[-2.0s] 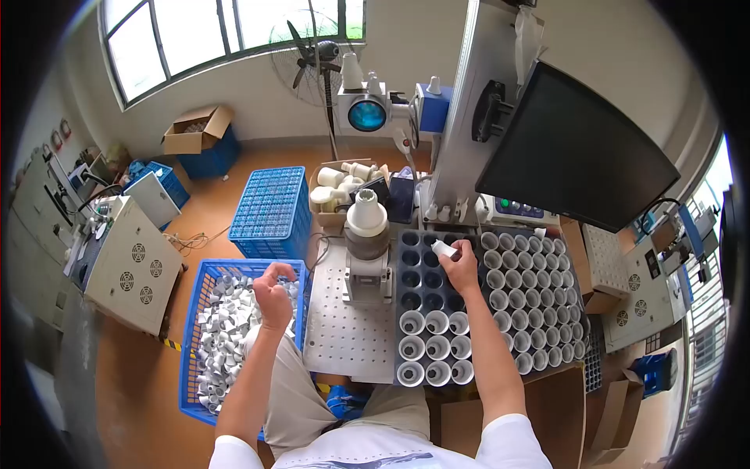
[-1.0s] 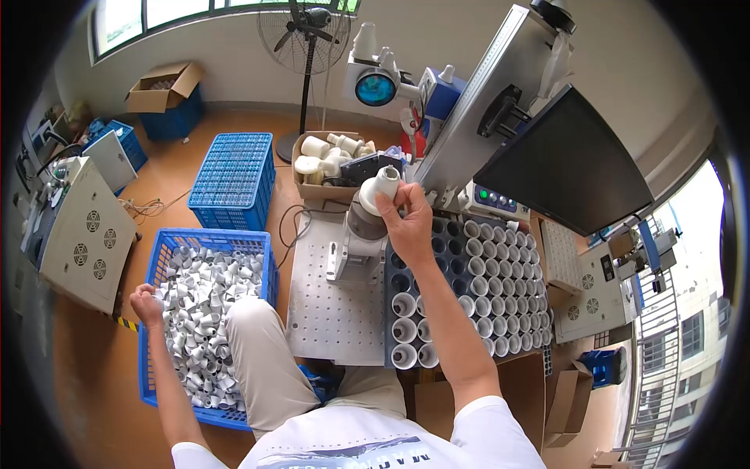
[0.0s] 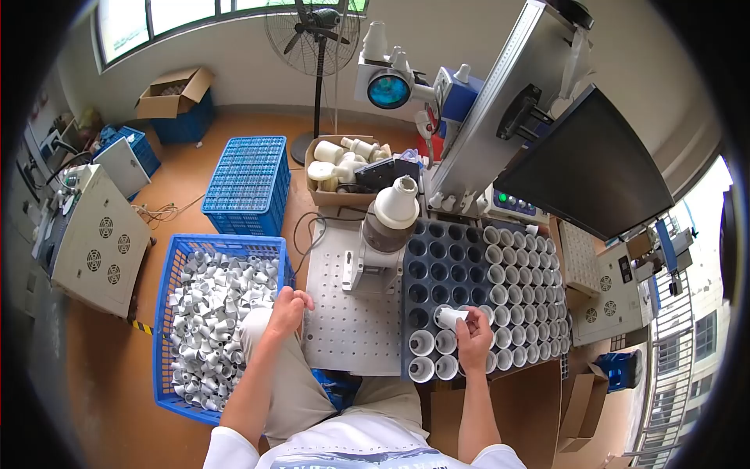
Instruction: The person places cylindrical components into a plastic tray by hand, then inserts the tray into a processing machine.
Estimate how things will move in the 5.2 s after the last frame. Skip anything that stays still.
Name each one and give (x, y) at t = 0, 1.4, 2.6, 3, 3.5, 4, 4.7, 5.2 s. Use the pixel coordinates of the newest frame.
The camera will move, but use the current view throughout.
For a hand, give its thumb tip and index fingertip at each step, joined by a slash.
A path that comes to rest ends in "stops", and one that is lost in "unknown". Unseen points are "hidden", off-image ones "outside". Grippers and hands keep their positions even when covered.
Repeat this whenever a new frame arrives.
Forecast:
white plastic lamp cup: (401, 197) (401, 197) (398, 191) (235, 243) hidden hidden hidden hidden
white plastic lamp cup: (449, 318) (451, 318) (501, 255) (398, 196) stops
white plastic lamp cup: (422, 342) (422, 342) (422, 342) (422, 342) (422, 342) (432, 304) (446, 277) (446, 278)
left hand: (297, 301)/(302, 306) (321, 321)/(317, 323) (402, 163)/(406, 183) (226, 237)/(241, 239) (281, 297)/(286, 293) (312, 300)/(307, 302) stops
right hand: (458, 322)/(465, 310) (457, 322)/(465, 309) (503, 263)/(512, 265) (392, 205)/(406, 206) (413, 352)/(424, 324) (437, 311)/(439, 289) (440, 286)/(454, 278) (439, 284)/(454, 280)

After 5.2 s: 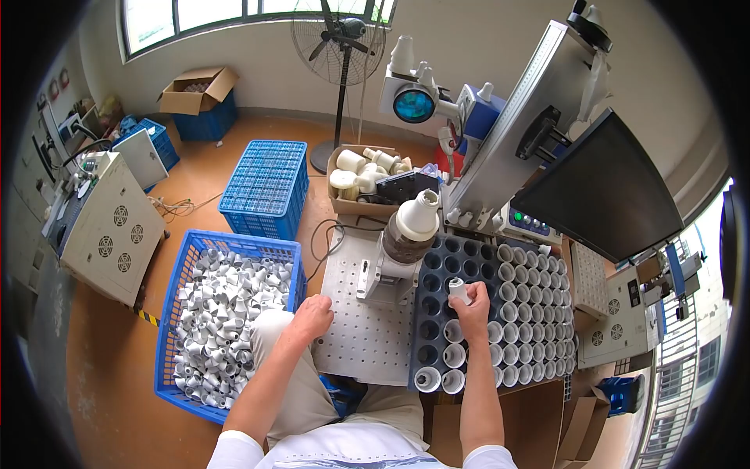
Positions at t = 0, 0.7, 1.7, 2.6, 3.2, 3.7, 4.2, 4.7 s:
white plastic lamp cup: (422, 211) (422, 211) (384, 203) hidden hidden hidden hidden hidden
white plastic lamp cup: (459, 292) (459, 292) (439, 199) (422, 211) stops
white plastic lamp cup: (427, 379) (427, 379) (427, 379) (425, 377) (463, 276) stops
left hand: (328, 311)/(324, 310) (324, 289)/(321, 292) (374, 189)/(394, 197) (332, 311)/(328, 312) (333, 315)/(331, 316) stops
right hand: (452, 298)/(468, 295) (454, 296)/(468, 295) (436, 206)/(452, 216) (429, 392)/(415, 372) (454, 280)/(472, 283) (463, 277)/(477, 283) stops

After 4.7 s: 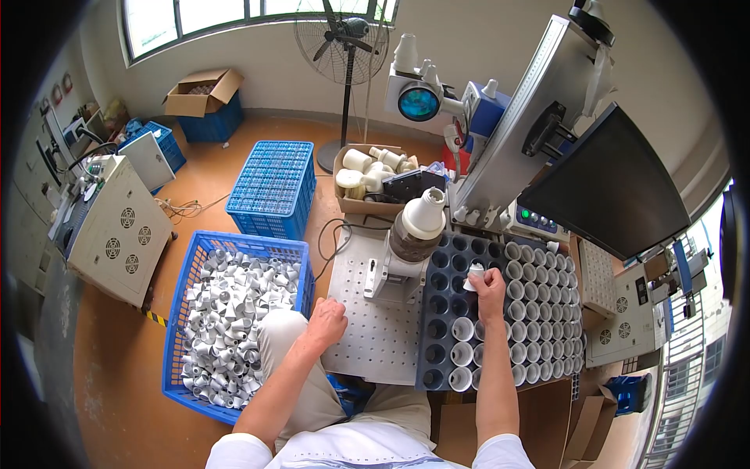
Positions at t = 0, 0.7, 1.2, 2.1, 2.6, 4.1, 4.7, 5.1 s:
white plastic lamp cup: (428, 209) (428, 209) (307, 224) hidden hidden hidden hidden hidden
white plastic lamp cup: (475, 277) (475, 275) (425, 207) (428, 208) stops
white plastic lamp cup: (462, 328) (462, 328) (462, 328) (468, 316) (479, 268) (479, 268) (478, 268) (481, 218)
left hand: (343, 318)/(338, 318) (342, 246)/(350, 244) (297, 210)/(310, 218) (337, 307)/(332, 307) (340, 307)/(335, 308) (339, 307)/(333, 308) (332, 297)/(331, 299) (421, 186)/(432, 186)
right hand: (472, 276)/(485, 282) (475, 272)/(485, 279) (421, 216)/(441, 225) (468, 320)/(471, 301) (473, 273)/(488, 274) (474, 270)/(486, 275) (475, 270)/(486, 277) (483, 222)/(492, 228)

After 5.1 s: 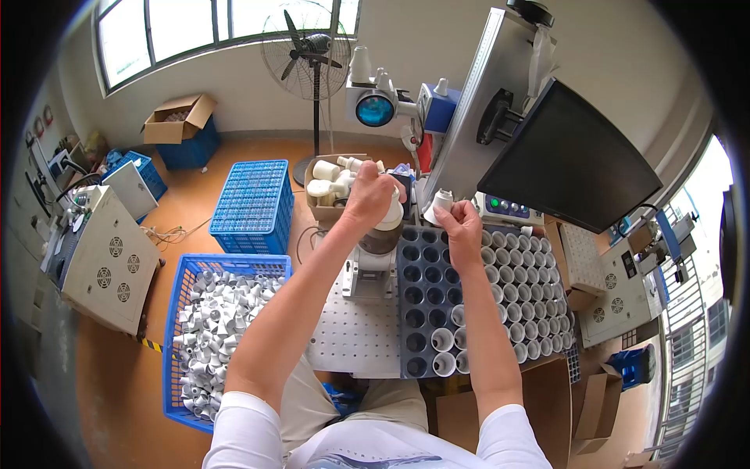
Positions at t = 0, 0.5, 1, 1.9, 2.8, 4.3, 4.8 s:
white plastic lamp cup: (439, 206) (382, 202) (384, 202) (384, 202) (384, 202) (385, 206) hidden
white plastic lamp cup: (459, 315) (460, 315) (461, 314) (452, 265) (454, 265) (448, 201) (380, 202)
left hand: (377, 182)/(388, 182) (212, 279)/(219, 278) (321, 301)/(324, 301) (327, 306)/(322, 307) (328, 308)/(323, 308) (379, 185)/(387, 191) (223, 274)/(228, 266)
right hand: (439, 208)/(449, 214) (379, 212)/(396, 219) (467, 313)/(476, 298) (448, 269)/(461, 266) (449, 267)/(462, 266) (452, 198)/(463, 208) (386, 215)/(400, 220)

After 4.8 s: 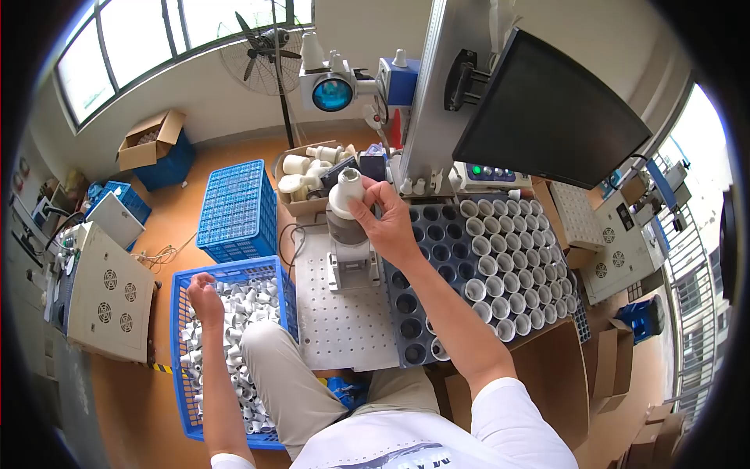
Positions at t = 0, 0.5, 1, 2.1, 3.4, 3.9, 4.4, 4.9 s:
white plastic lamp cup: (347, 190) (350, 190) (350, 190) (350, 190) (350, 190) (300, 202) hidden hidden
white plastic lamp cup: hidden (473, 290) (475, 287) (422, 232) (423, 233) (366, 185) (350, 188) (350, 188)
white plastic lamp cup: (431, 324) (431, 324) (431, 324) (431, 324) (431, 324) (431, 324) (431, 324) (439, 290)
left hand: (206, 289)/(210, 281) (297, 304)/(298, 308) (297, 306)/(296, 308) (303, 310)/(299, 312) (294, 288)/(296, 295) (287, 195)/(304, 203) (211, 313)/(217, 317) (314, 304)/(310, 305)
right hand: (351, 203)/(368, 206) (469, 298)/(476, 271) (472, 297)/(480, 281) (417, 239)/(433, 238) (418, 238)/(433, 239) (363, 195)/(381, 199) (378, 233)/(391, 224) (437, 298)/(441, 278)

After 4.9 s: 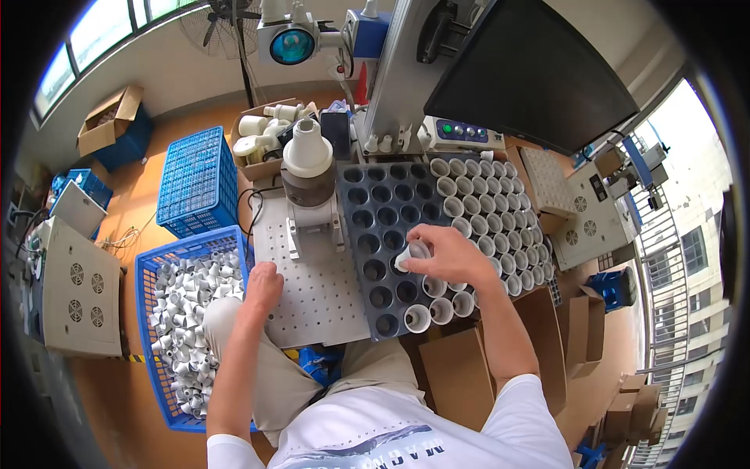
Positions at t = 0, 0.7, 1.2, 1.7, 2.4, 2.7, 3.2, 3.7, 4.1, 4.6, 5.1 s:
white plastic lamp cup: (307, 141) (307, 141) (307, 141) (307, 141) (307, 141) (307, 141) (231, 172) hidden hidden hidden hidden
white plastic lamp cup: (411, 256) (391, 201) (390, 203) (391, 203) (391, 201) (396, 198) (309, 145) stops
white plastic lamp cup: (435, 285) (435, 285) (435, 285) (435, 285) (435, 285) (435, 285) (435, 285) (435, 285) (432, 283) (394, 201) (400, 203)
left hand: (275, 276)/(271, 277) (279, 279)/(274, 281) (281, 279)/(275, 281) (282, 279)/(276, 281) (281, 280)/(275, 283) (247, 234)/(256, 233) (220, 165)/(239, 166) (145, 327)/(151, 326) (241, 272)/(248, 263) (287, 282)/(285, 285) (289, 281)/(287, 283)
right hand: (409, 264)/(413, 242) (384, 211)/(404, 205) (386, 211)/(400, 204) (386, 212)/(398, 203) (387, 211)/(400, 204) (393, 204)/(407, 205) (307, 151)/(329, 153) (394, 204)/(404, 189) (427, 297)/(434, 272) (398, 213)/(407, 194) (397, 209)/(410, 202)

